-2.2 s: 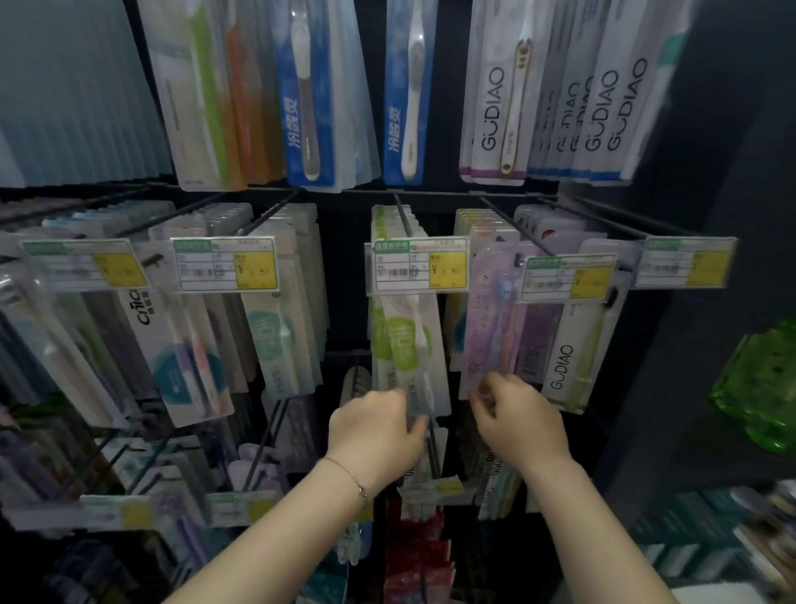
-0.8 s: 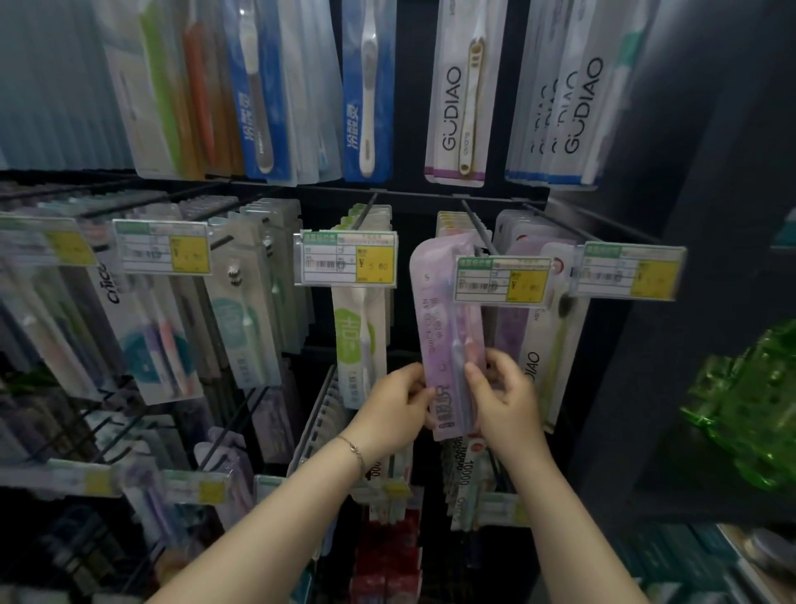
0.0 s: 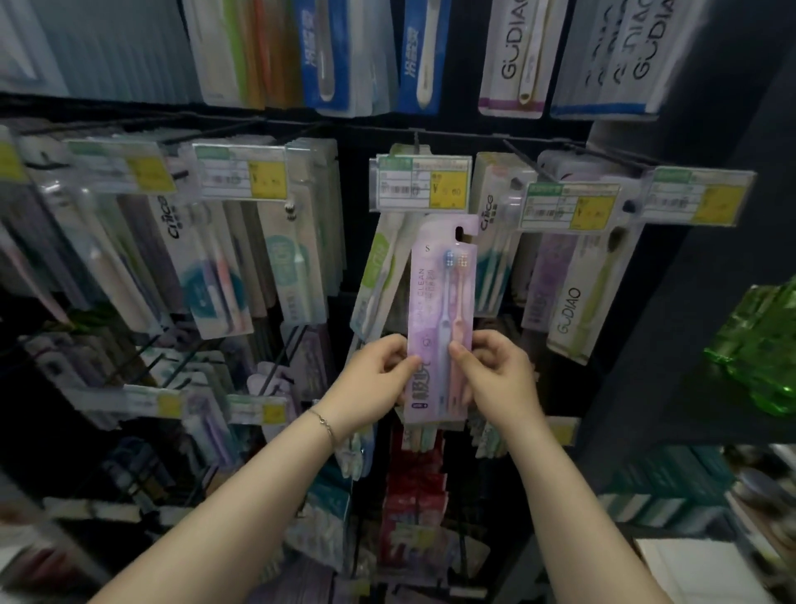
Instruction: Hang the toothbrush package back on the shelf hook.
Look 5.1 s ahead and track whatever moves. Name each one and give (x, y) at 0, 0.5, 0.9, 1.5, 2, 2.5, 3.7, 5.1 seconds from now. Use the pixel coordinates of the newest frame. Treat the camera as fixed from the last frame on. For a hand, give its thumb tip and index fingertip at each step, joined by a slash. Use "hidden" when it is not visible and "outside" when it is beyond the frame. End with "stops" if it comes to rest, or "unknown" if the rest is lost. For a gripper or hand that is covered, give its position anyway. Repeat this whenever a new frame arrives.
purple pack with blue and pink toothbrushes: (442, 319) (400, 387) (370, 431) (284, 482) (256, 493) (269, 443) (284, 435) (276, 418)
left hand: (420, 353)/(427, 361) (376, 420)/(366, 436) (347, 468)/(344, 479) (263, 510)/(273, 511) (247, 515)/(262, 507) (259, 463)/(272, 457) (272, 457)/(271, 454) (316, 439)/(300, 443)
right hand: (453, 343)/(454, 349) (411, 413)/(410, 420) (378, 461)/(381, 465) (290, 513)/(293, 522) (269, 518)/(277, 522) (287, 463)/(292, 466) (298, 464)/(308, 467) (349, 448)/(368, 439)

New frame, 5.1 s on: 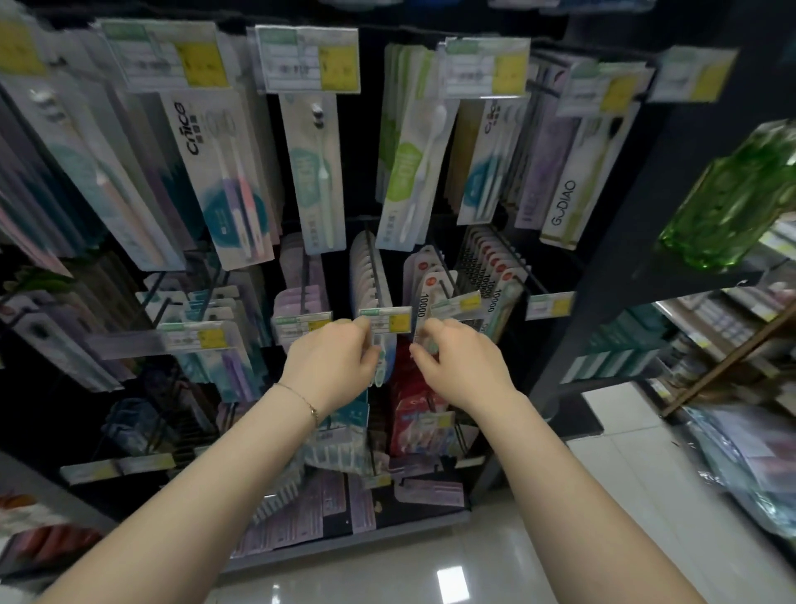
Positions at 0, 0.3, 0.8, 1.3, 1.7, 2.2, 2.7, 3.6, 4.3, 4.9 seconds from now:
white GUDIAO pack with green toothbrush: (585, 172) (585, 172) (585, 172) (585, 172) (587, 167) (585, 163) (565, 169) (535, 190) (558, 184) (579, 159)
left hand: (379, 336)/(365, 343) (438, 301)/(423, 301) (512, 254)/(498, 250) (542, 237)/(530, 230) (570, 195)/(566, 190) (571, 189)/(574, 194) (557, 182)/(563, 187) (522, 208)/(520, 213) (546, 203)/(553, 205) (558, 176)/(562, 179)
right hand: (411, 338)/(420, 331) (461, 301)/(466, 292) (531, 248)/(534, 247) (565, 231)/(583, 218) (572, 205)/(610, 166) (567, 204)/(588, 174) (567, 200)/(575, 184) (528, 221)/(532, 210) (552, 217)/(558, 206) (565, 199)/(564, 195)

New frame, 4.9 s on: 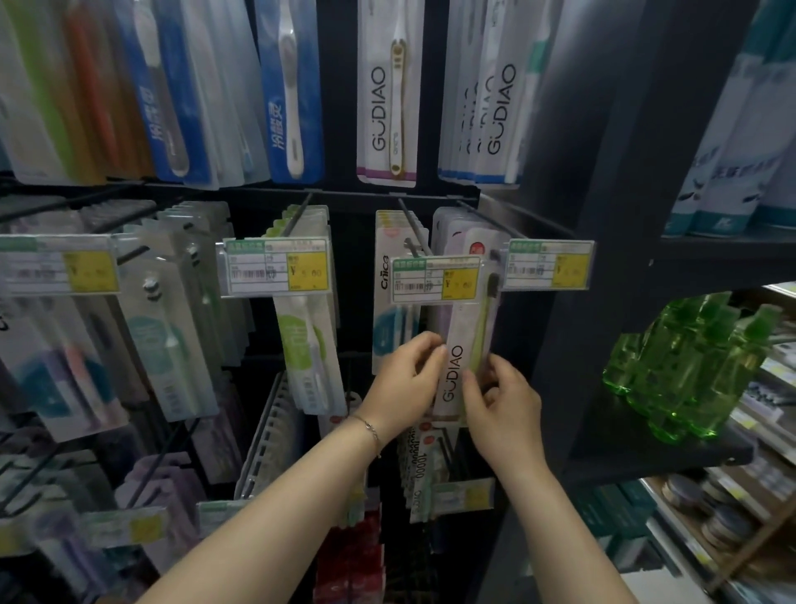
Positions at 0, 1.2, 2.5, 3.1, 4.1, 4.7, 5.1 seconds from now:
purple pack with two pale toothbrushes: (449, 311) (449, 334) (377, 382) (381, 391) (212, 408) (58, 455) (37, 513)
left hand: (446, 345)/(456, 346) (451, 313)/(462, 307) (359, 376)/(361, 386) (362, 390)/(365, 396) (184, 416)/(189, 412) (20, 469)/(38, 461) (0, 527)/(10, 527)
right hand: (463, 368)/(472, 357) (477, 375)/(492, 353) (460, 354)/(477, 348) (406, 387)/(396, 385) (255, 404)/(246, 418) (104, 450)/(91, 460) (95, 503)/(80, 516)

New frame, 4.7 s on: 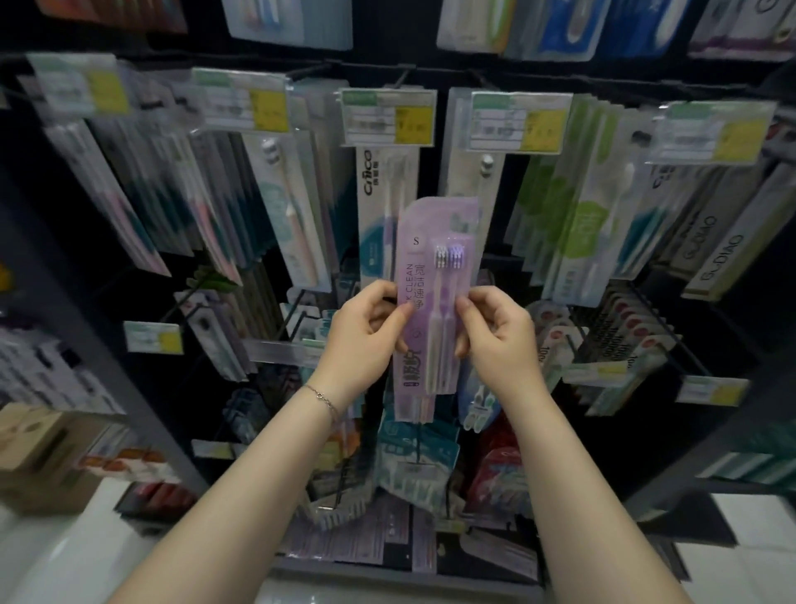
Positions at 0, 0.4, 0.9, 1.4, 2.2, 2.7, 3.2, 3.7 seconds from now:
purple pack with two pale toothbrushes: (434, 296) (399, 340) (392, 381) (380, 418) (408, 399) (423, 402) (418, 400) (412, 388)
left hand: (409, 303)/(414, 300) (378, 345)/(383, 346) (375, 394)/(378, 396) (363, 436)/(366, 425) (392, 410)/(394, 401) (405, 409)/(409, 398) (393, 417)/(395, 404) (339, 421)/(339, 422)
right hand: (461, 299)/(450, 305) (426, 342)/(417, 349) (416, 379)/(411, 388) (398, 421)/(403, 431) (427, 395)/(422, 401) (443, 397)/(440, 407) (435, 406)/(430, 398) (405, 427)/(411, 423)

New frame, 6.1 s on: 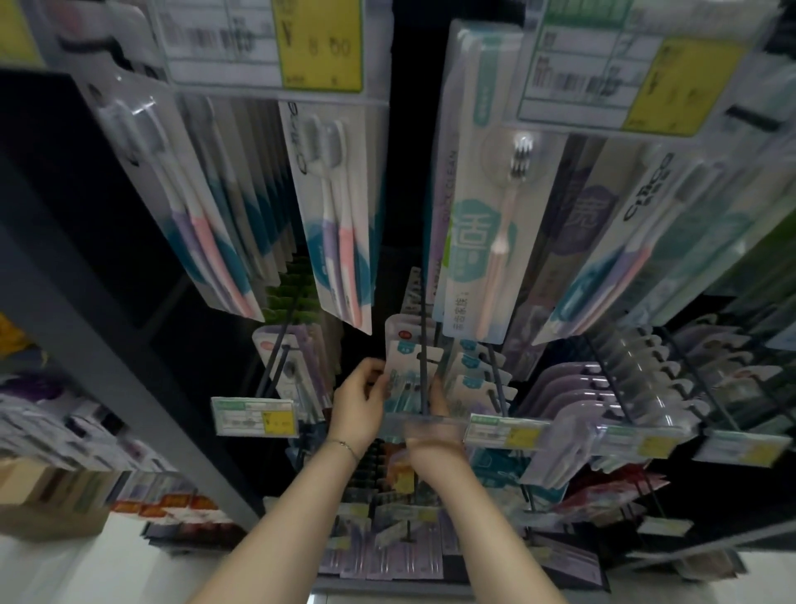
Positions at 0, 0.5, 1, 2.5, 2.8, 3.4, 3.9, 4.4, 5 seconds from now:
white and teal Cnice toothbrush pack: (409, 380) (404, 392) (394, 407) (462, 476) (472, 462) (474, 458) (477, 454) (475, 433) (475, 433)
left hand: (385, 372)/(393, 374) (380, 374)/(387, 376) (374, 382)/(380, 385) (445, 478)/(448, 462) (448, 455)/(451, 458) (451, 444)/(457, 446) (453, 440)/(462, 434) (441, 447)/(437, 439) (376, 465)/(372, 455)

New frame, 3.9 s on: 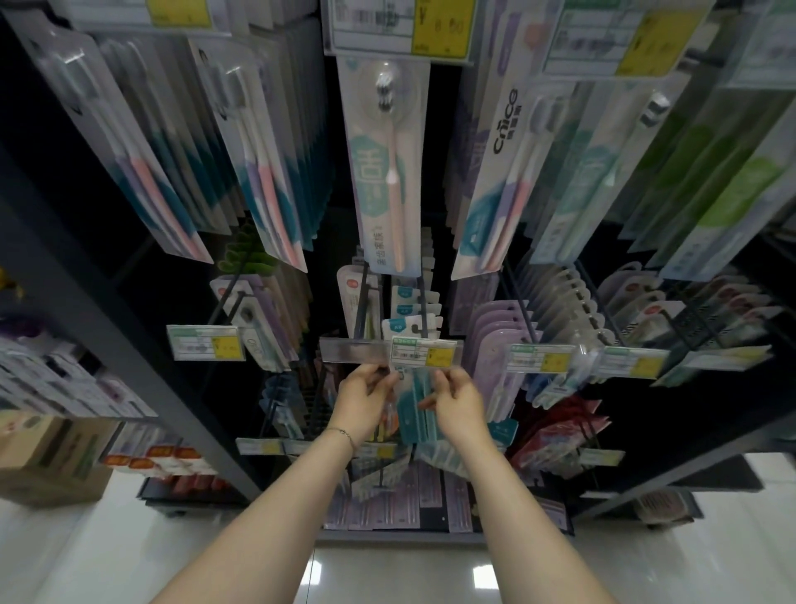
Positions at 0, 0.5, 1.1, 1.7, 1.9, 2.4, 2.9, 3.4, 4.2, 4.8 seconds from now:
white and teal Cnice toothbrush pack: (414, 384) (414, 366) stops
white GUDIAO toothbrush pack with red dot: (358, 305) (358, 305) (358, 305) (358, 305) (359, 314) (354, 321) (332, 346) (320, 379) (434, 439) (579, 411)
left hand: (394, 374)/(401, 367) (384, 381)/(382, 375) (327, 398)/(325, 391) (335, 351)/(336, 336) (348, 333)/(346, 311) (346, 323)/(344, 326) (324, 343)/(326, 347) (318, 384)/(313, 383) (421, 450)/(420, 442) (558, 418)/(562, 421)
right hand: (438, 370)/(430, 378) (439, 392)/(443, 388) (361, 405)/(362, 399) (341, 351)/(360, 355) (351, 356)/(371, 352) (357, 352)/(366, 356) (357, 363)/(347, 360) (348, 381)/(339, 388) (458, 443)/(451, 447) (600, 454)/(584, 443)

